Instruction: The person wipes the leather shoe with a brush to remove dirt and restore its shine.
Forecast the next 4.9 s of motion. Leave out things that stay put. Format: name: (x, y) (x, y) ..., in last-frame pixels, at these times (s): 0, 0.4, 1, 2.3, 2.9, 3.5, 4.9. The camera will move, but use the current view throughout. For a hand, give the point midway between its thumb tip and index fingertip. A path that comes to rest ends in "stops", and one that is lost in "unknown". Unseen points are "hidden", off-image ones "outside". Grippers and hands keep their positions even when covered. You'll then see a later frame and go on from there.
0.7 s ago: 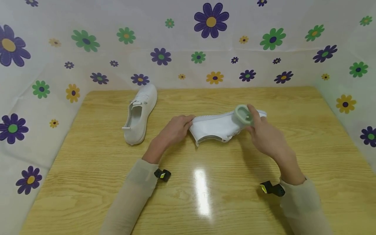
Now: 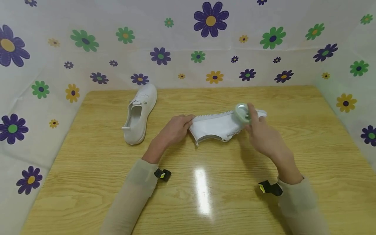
white leather shoe: (225, 125) (217, 126) (226, 123) stops
pale green shoe brush: (247, 119) (231, 126) (256, 119) (263, 116) (258, 114) (252, 117) (262, 114)
right hand: (237, 115) (225, 121) (245, 115) (251, 112) (247, 110) (242, 111) (250, 109)

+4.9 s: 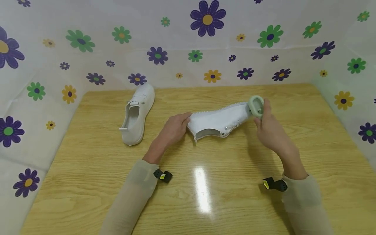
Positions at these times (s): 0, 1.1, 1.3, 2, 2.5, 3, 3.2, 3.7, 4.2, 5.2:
white leather shoe: (223, 120) (228, 118) (215, 122) (226, 117) (222, 120) (227, 117) (218, 122) (217, 124) (228, 114) (227, 114)
pale green shoe brush: (260, 113) (219, 128) (231, 122) (207, 126) (244, 109) (204, 123) (233, 112) (227, 115) (223, 117) (211, 123)
right hand: (248, 108) (214, 121) (223, 116) (204, 120) (233, 106) (199, 118) (221, 110) (219, 111) (214, 113) (205, 120)

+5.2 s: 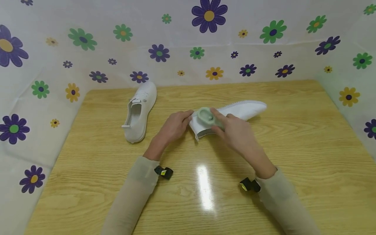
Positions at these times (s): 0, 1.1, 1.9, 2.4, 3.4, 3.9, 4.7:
white leather shoe: (229, 112) (224, 120) (225, 118) (229, 115) (224, 119) (226, 117) (230, 114)
pale green shoe brush: (213, 121) (244, 111) (257, 110) (211, 127) (250, 110) (222, 122) (218, 121)
right hand: (207, 117) (229, 109) (239, 107) (206, 121) (236, 109) (216, 117) (212, 117)

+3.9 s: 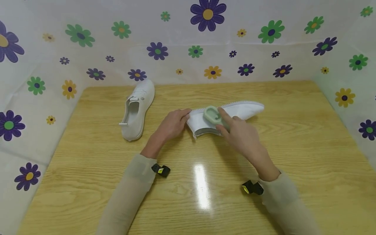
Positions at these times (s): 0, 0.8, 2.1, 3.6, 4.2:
white leather shoe: (224, 116) (228, 113) (219, 123) (220, 109) (221, 112)
pale green shoe brush: (220, 121) (215, 120) (229, 116) (259, 98) (260, 97)
right hand: (214, 116) (210, 116) (218, 111) (245, 99) (246, 99)

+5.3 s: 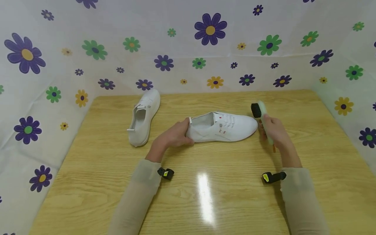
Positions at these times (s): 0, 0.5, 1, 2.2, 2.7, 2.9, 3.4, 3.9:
white leather shoe: (222, 128) (223, 128) (222, 128) (223, 128) (219, 128) (211, 127) (176, 121) hidden
pale green shoe brush: (265, 120) (268, 125) (271, 124) (273, 125) (271, 129) stops
left hand: (187, 132) (188, 132) (188, 132) (191, 128) (187, 132) (181, 135) (158, 140) unknown
right hand: (251, 119) (259, 121) (258, 124) (261, 118) (240, 116) (228, 110) (183, 96) unknown

